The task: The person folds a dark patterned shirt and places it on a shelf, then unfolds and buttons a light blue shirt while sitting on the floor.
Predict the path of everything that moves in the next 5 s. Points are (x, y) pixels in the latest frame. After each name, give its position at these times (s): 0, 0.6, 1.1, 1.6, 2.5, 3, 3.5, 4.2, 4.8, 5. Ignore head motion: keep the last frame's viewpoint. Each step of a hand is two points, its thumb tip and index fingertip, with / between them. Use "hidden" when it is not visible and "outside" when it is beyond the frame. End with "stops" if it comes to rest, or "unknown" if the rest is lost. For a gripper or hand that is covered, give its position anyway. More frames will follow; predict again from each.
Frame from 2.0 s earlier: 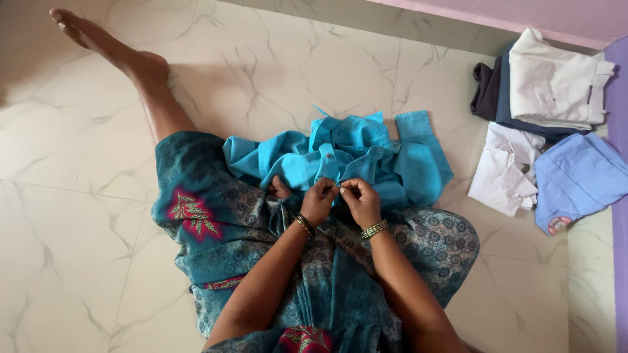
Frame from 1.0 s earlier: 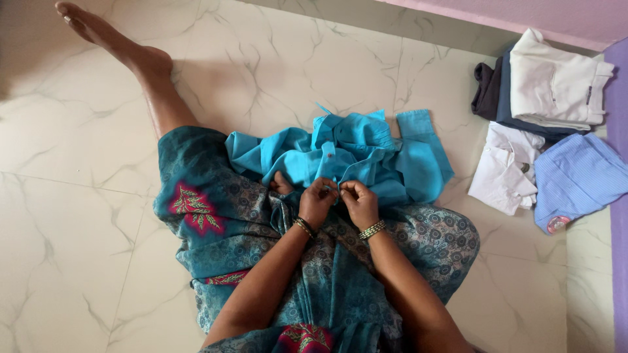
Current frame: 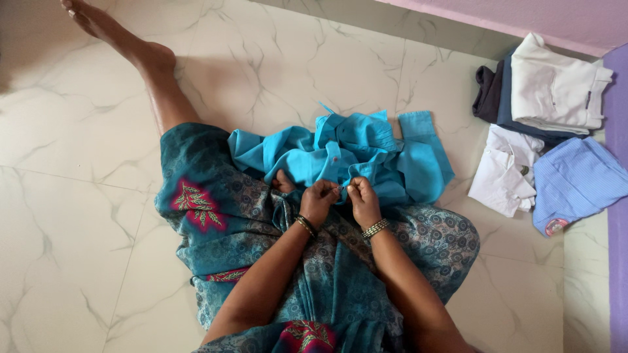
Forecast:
turquoise button-up shirt: (346, 159) (353, 171) (349, 172) (344, 173) (337, 180) (339, 180) (342, 185) (339, 184) stops
left hand: (337, 190)/(335, 189) (234, 170)/(236, 168) (277, 155)/(265, 143) (337, 207)/(333, 191) (321, 163)/(306, 154) (321, 168)/(306, 162) (315, 170)/(310, 170) (309, 163)/(307, 167) (309, 169)/(305, 166) (322, 176)/(313, 178)
right hand: (349, 186)/(349, 187) (470, 192)/(468, 190) (447, 170)/(456, 165) (360, 185)/(381, 151) (340, 185)/(359, 151) (353, 185)/(354, 176) (412, 182)/(415, 166) (385, 175)/(378, 162) (374, 168)/(378, 156) (352, 174)/(363, 155)

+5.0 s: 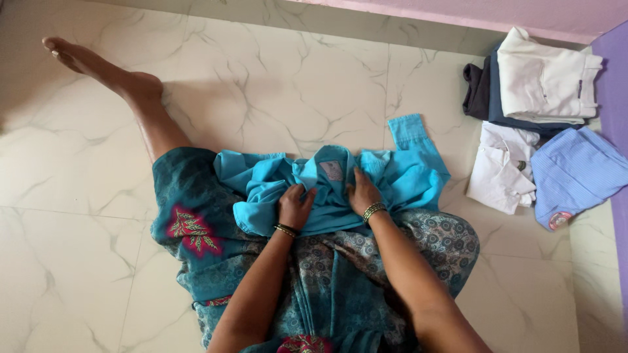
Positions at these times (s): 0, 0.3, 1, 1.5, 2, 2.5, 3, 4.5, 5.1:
left hand: (315, 189)/(307, 192) (324, 196)/(316, 195) (319, 191)/(315, 183) (311, 191)/(308, 177) (324, 196)/(318, 190) (329, 191)/(332, 181) (332, 190)/(329, 187) (327, 190)/(325, 192) (328, 192)/(329, 195)
right hand: (347, 183)/(356, 164) (350, 189)/(362, 174) (349, 189)/(360, 181) (370, 173)/(376, 158) (344, 199)/(357, 191) (349, 185)/(349, 178) (339, 188)/(338, 187) (338, 195)/(334, 190) (332, 195)/(336, 193)

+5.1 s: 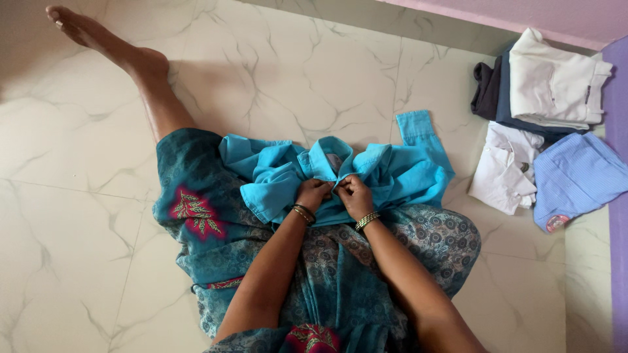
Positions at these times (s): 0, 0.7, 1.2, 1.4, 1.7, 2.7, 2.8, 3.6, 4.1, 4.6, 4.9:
left hand: (332, 182)/(332, 185) (330, 182)/(333, 184) (331, 185)/(332, 187) (334, 186)/(332, 187) (330, 188)/(331, 186) (321, 182)/(322, 174) (321, 186)/(323, 176) (340, 188)/(338, 188) stops
right hand: (337, 187)/(341, 185) (333, 187)/(339, 185) (341, 184)/(337, 186) (340, 184)/(336, 190) (350, 177)/(341, 182) (366, 178)/(367, 166) (360, 183)/(362, 171) (348, 188)/(348, 181) (341, 192)/(345, 188) stops

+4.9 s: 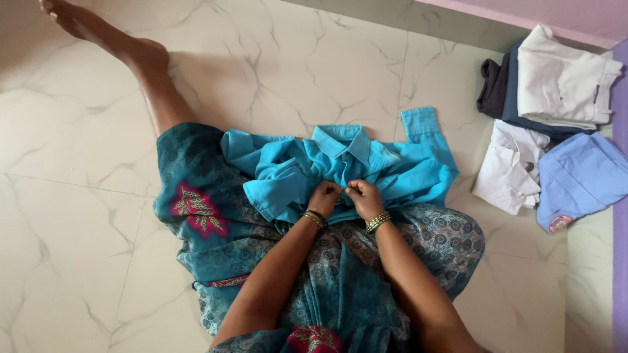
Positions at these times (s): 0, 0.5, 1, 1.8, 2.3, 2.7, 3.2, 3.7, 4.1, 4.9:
turquoise button-up shirt: (342, 175) (343, 174) (341, 173) (341, 172) (340, 173) (340, 172) (343, 177) (352, 178) (357, 180) (357, 177)
left hand: (337, 191)/(337, 189) (337, 190)/(338, 188) (334, 187)/(337, 188) (335, 187)/(337, 188) (334, 185)/(335, 187) (334, 185)/(333, 182) (311, 183)/(312, 171) (307, 171)/(303, 172) (350, 234)/(342, 230) (339, 176)/(339, 169)
right hand: (346, 189)/(346, 185) (348, 190)/(345, 185) (341, 191)/(341, 184) (336, 192)/(340, 183) (341, 188)/(339, 184) (348, 178)/(347, 176) (372, 183)/(368, 173) (408, 165)/(408, 161) (407, 164)/(407, 157) (379, 167)/(383, 170)

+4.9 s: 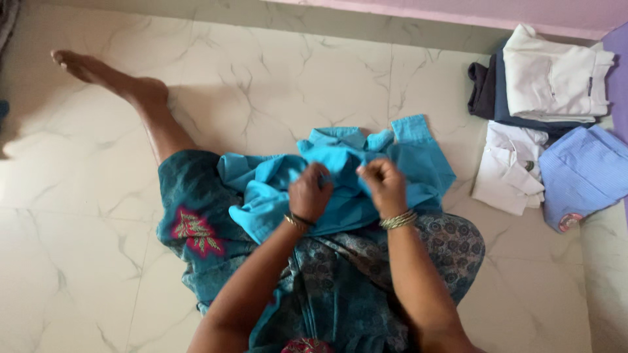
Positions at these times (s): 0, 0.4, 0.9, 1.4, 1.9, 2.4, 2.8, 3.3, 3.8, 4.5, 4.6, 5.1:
turquoise button-up shirt: (341, 183) (339, 181) (336, 181) (336, 182) (337, 182) (336, 181) (334, 180) (336, 181) (335, 180) (333, 181) (335, 182) (328, 152)
left hand: (324, 184)/(323, 177) (340, 213)/(338, 213) (332, 205)/(332, 204) (334, 204)/(334, 203) (334, 203)/(334, 202) (332, 203)/(333, 203) (332, 197)/(333, 202) (330, 202)/(332, 203) (337, 207)/(334, 202) (345, 221)/(339, 215) (346, 223)/(340, 216) (328, 190)/(324, 171)
right hand: (361, 172)/(366, 175) (347, 198)/(346, 195) (339, 201)/(342, 200) (339, 202)/(341, 203) (344, 202)/(340, 202) (336, 205)/(338, 202) (332, 203)/(337, 199) (334, 206)/(337, 203) (339, 199)/(339, 198) (335, 160)/(340, 140) (337, 157)/(341, 147) (340, 67)/(346, 48)

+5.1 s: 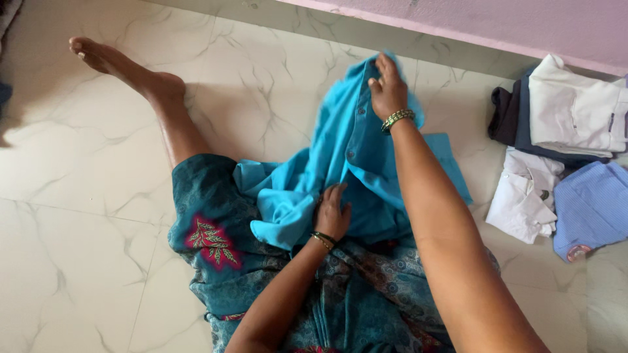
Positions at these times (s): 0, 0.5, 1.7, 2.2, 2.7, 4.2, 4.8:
turquoise button-up shirt: (351, 167) (346, 164) (367, 171) (365, 166) (352, 160) (345, 162) (345, 162)
left hand: (348, 205)/(345, 185) (324, 200)/(325, 183) (351, 224)/(342, 220) (368, 207)/(360, 206) (336, 196)/(335, 188) (339, 196)/(337, 196) (338, 196)/(336, 195)
right hand: (373, 80)/(382, 61) (367, 177)/(364, 167) (399, 204)/(403, 189) (386, 216)/(393, 215) (352, 199)/(359, 182) (345, 200)/(343, 196) (343, 201)/(343, 197)

